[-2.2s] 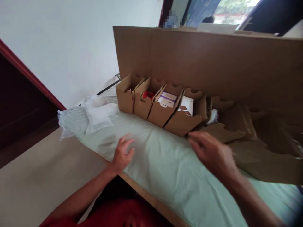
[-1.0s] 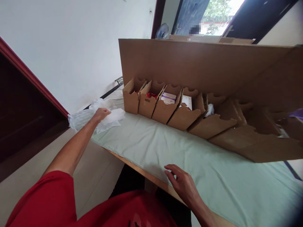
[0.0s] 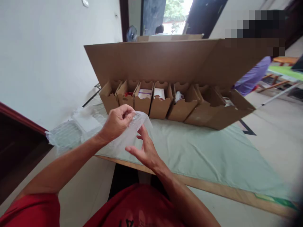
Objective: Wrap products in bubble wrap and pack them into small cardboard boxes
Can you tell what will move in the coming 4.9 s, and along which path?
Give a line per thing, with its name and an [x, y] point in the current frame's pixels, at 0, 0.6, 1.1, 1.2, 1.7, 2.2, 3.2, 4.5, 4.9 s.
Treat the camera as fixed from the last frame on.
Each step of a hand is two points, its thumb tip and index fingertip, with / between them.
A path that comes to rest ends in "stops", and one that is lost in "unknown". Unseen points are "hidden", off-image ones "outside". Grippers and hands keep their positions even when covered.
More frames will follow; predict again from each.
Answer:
clear bubble wrap sheet: [127, 136] [156, 151] [165, 141] [162, 139] [160, 142] [157, 140] [157, 142] [164, 139] [161, 153]
left hand: [135, 112]/[134, 115] [143, 128]/[143, 128] [148, 140]/[152, 133] [155, 145]/[158, 136] [144, 142]/[147, 134] [144, 140]/[147, 134] [128, 135]/[126, 132] [148, 156]/[145, 157] [149, 162]/[146, 162]
right hand: [126, 146]/[136, 122] [179, 137]/[177, 135] [184, 139]/[181, 135] [165, 140]/[161, 133] [190, 146]/[192, 143] [175, 141]/[176, 136] [193, 146]/[194, 145] [183, 114]/[179, 113] [162, 123]/[158, 119]

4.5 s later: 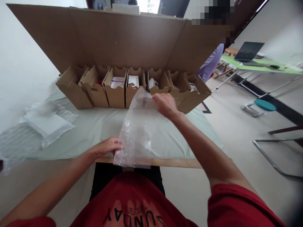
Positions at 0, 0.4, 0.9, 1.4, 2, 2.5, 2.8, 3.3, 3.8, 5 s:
clear bubble wrap sheet: [137, 129] [136, 143] [136, 140] [135, 131] [133, 133] [135, 136] [137, 138] stops
left hand: [124, 148]/[122, 149] [126, 153]/[124, 153] [118, 165]/[124, 154] [122, 145]/[121, 143] [123, 139]/[121, 142] [119, 143]/[119, 146] [120, 141]/[120, 143] [119, 143]/[116, 137] [137, 144]/[138, 137] [130, 138]/[128, 129]
right hand: [156, 101]/[153, 100] [138, 112]/[135, 109] [160, 169]/[157, 154] [151, 139]/[151, 143] [149, 145]/[149, 139] [149, 143]/[149, 142] [151, 143]/[153, 138] [151, 144]/[154, 137] [149, 142]/[152, 135] [150, 133]/[151, 128]

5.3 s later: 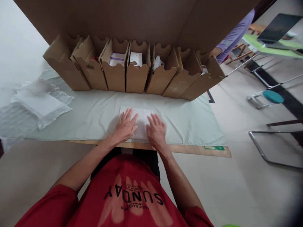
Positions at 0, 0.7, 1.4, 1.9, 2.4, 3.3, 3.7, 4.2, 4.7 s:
clear bubble wrap sheet: [140, 123] [136, 123] [137, 122] [137, 122] [138, 122] [139, 120] [139, 121] [137, 121] [133, 118]
left hand: [135, 125]/[136, 115] [132, 140]/[135, 133] [128, 129]/[126, 132] [123, 120]/[124, 122] [124, 118]/[124, 118] [131, 120]/[135, 114] [141, 124]/[141, 116] [126, 127]/[130, 120] [121, 113]/[130, 111]
right hand: [148, 125]/[148, 117] [149, 141]/[144, 136] [150, 132]/[150, 134] [153, 126]/[154, 129] [152, 121]/[151, 123] [152, 119]/[151, 120] [149, 121]/[149, 116] [149, 131]/[148, 123] [130, 133]/[131, 135]

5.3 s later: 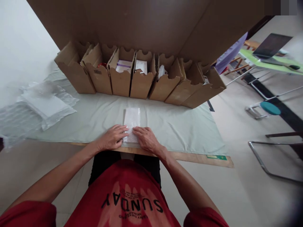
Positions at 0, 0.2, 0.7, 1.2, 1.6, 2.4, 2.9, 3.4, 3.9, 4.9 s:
clear bubble wrap sheet: [132, 124] [132, 124] [134, 119] [133, 119] [133, 119] [132, 126] [133, 125] [133, 124] [138, 125] [153, 52]
left hand: [120, 138]/[129, 135] [122, 138]/[128, 138] [127, 126]/[127, 127] [128, 123]/[128, 123] [129, 124]/[131, 124] [127, 130]/[128, 129] [127, 124]/[127, 122] [127, 124]/[124, 124] [134, 129]/[136, 127] [132, 126]/[134, 123]
right hand: [139, 137]/[131, 132] [141, 140]/[132, 132] [137, 128]/[137, 131] [137, 125]/[137, 122] [137, 132]/[133, 126] [137, 134]/[135, 126] [137, 125]/[137, 120] [136, 125]/[137, 121] [138, 132]/[135, 121] [155, 49]/[159, 41]

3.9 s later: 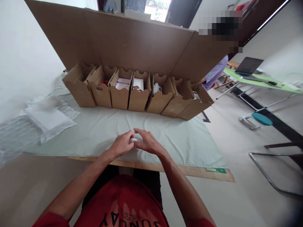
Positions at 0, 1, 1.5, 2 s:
clear bubble wrap sheet: [135, 138] [147, 74] [146, 81] [145, 87]
right hand: [135, 145]/[132, 134] [148, 72]/[152, 66] [141, 87]/[144, 84] [145, 81]/[146, 81]

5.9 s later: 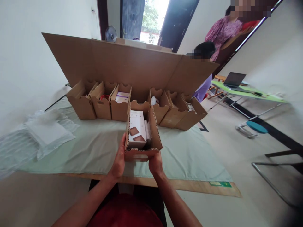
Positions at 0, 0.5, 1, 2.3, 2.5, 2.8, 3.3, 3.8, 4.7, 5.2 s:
clear bubble wrap sheet: [148, 131] [145, 114] [145, 114] hidden hidden hidden hidden hidden hidden hidden
small cardboard box with white and brown carton: [142, 132] [141, 116] [141, 116] [142, 105] stops
small cardboard box with white and purple cartons: [120, 102] [120, 102] [120, 102] [120, 102] [120, 102] [120, 102] [120, 102] [122, 102] [123, 117] [122, 126]
right hand: [154, 145]/[146, 140] [154, 119]/[146, 119] [147, 132]/[146, 129] [144, 129]/[144, 124] [155, 96]/[167, 80] [152, 87]/[160, 69] [141, 141]/[139, 138] [142, 141]/[139, 139] [142, 140]/[139, 139] [133, 148]/[134, 134]

